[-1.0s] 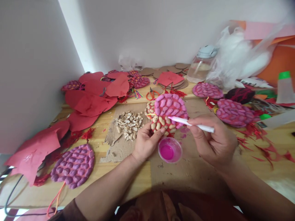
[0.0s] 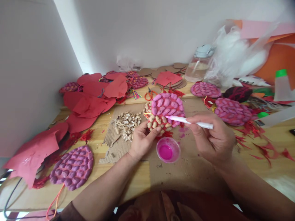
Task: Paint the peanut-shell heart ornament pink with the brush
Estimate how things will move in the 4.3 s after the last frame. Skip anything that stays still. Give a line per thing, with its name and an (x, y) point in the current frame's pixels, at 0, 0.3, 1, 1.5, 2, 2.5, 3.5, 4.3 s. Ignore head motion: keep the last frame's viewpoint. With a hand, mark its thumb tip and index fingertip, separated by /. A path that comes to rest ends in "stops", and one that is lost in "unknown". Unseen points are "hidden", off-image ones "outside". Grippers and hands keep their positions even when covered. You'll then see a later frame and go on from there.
white paint brush pen: (189, 122) (188, 123) (188, 121) (189, 121) (176, 147) (169, 148) (172, 147) (197, 119)
right hand: (190, 126)/(188, 120) (190, 127)/(188, 121) (191, 126)/(188, 121) (191, 125)/(189, 119) (177, 151)/(172, 148) (168, 150)/(167, 149) (170, 149)/(169, 149) (202, 121)/(197, 116)

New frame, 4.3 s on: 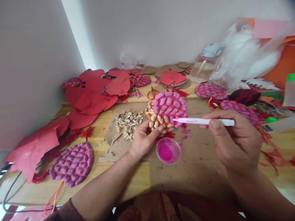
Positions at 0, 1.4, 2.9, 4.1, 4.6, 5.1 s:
white paint brush pen: (203, 122) (190, 128) (184, 131) (183, 131) (184, 130) (189, 125)
right hand: (209, 124)/(204, 119) (192, 133)/(190, 128) (185, 135)/(182, 132) (186, 134)/(183, 131) (188, 133)/(185, 131) (192, 128)/(190, 123)

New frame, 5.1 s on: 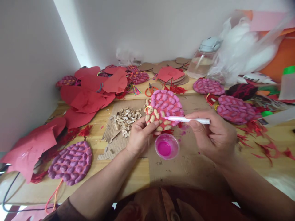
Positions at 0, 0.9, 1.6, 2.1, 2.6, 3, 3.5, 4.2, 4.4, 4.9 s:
white paint brush pen: (187, 120) (186, 123) (188, 120) (191, 119) (190, 120) (194, 120) (193, 117) (194, 119) (191, 119) (192, 122)
left hand: (160, 122)/(159, 121) (162, 123)/(160, 122) (162, 125)/(159, 125) (162, 124)/(159, 125) (163, 126)/(160, 126) (163, 125)/(160, 127) (164, 126)/(161, 126) (162, 126)/(161, 122) (162, 125)/(160, 122) (160, 123)/(159, 121)
right hand: (190, 123)/(188, 118) (189, 126)/(186, 120) (190, 124)/(188, 117) (194, 122)/(191, 115) (189, 124)/(189, 117) (192, 124)/(193, 116) (193, 123)/(192, 113) (192, 124)/(191, 116) (191, 125)/(188, 118) (191, 125)/(189, 119)

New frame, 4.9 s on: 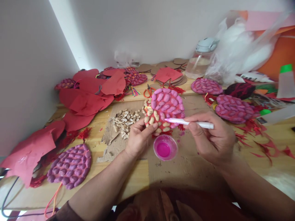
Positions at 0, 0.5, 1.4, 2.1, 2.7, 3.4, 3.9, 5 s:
white paint brush pen: (189, 123) (190, 120) (187, 120) (186, 121) (174, 145) (167, 147) (192, 117) (184, 123)
left hand: (158, 124)/(157, 122) (158, 125)/(157, 123) (158, 123)/(156, 122) (157, 123)/(155, 121) (156, 120)/(151, 118) stops
right hand: (188, 126)/(186, 120) (190, 124)/(188, 118) (187, 125)/(184, 119) (185, 126)/(183, 120) (174, 149)/(170, 145) (166, 147)/(168, 153) (198, 121)/(195, 113) (186, 128)/(182, 120)

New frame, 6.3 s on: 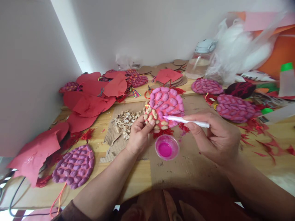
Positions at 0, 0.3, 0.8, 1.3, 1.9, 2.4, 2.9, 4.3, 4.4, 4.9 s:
white paint brush pen: (186, 121) (185, 123) (184, 124) (185, 122) (186, 119) (186, 120) (184, 122) (182, 122) (181, 125) (180, 126)
right hand: (189, 125)/(185, 118) (187, 128)/(185, 119) (186, 127)/(181, 121) (186, 128)/(184, 120) (188, 124)/(184, 117) (187, 126)/(185, 118) (185, 127)/(183, 119) (185, 126)/(181, 120) (183, 127)/(179, 123) (181, 128)/(177, 124)

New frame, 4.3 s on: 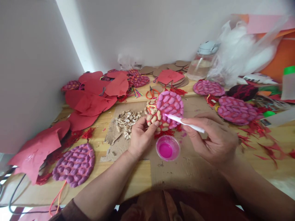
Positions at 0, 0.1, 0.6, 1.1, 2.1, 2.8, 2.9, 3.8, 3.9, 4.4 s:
partly painted peanut-shell heart ornament: (167, 111) (168, 111) (169, 110) (169, 111) (164, 108) (164, 107) (163, 106) (168, 108) stops
white paint brush pen: (184, 123) (183, 126) (182, 127) (180, 129) (179, 143) (174, 146) (173, 146) (187, 121) (188, 117) (179, 118)
left hand: (160, 122)/(156, 121) (160, 122)/(156, 121) (160, 125)/(156, 123) (160, 124)/(157, 123) (156, 119)/(151, 116) (156, 119)/(152, 117) (155, 118)/(153, 116) (159, 122)/(157, 121) stops
right hand: (187, 127)/(183, 121) (185, 128)/(181, 124) (182, 129)/(179, 125) (180, 131)/(177, 129) (181, 142)/(178, 142) (172, 145)/(171, 149) (171, 146)/(171, 150) (190, 124)/(186, 118) (188, 123)/(187, 114) (181, 119)/(177, 117)

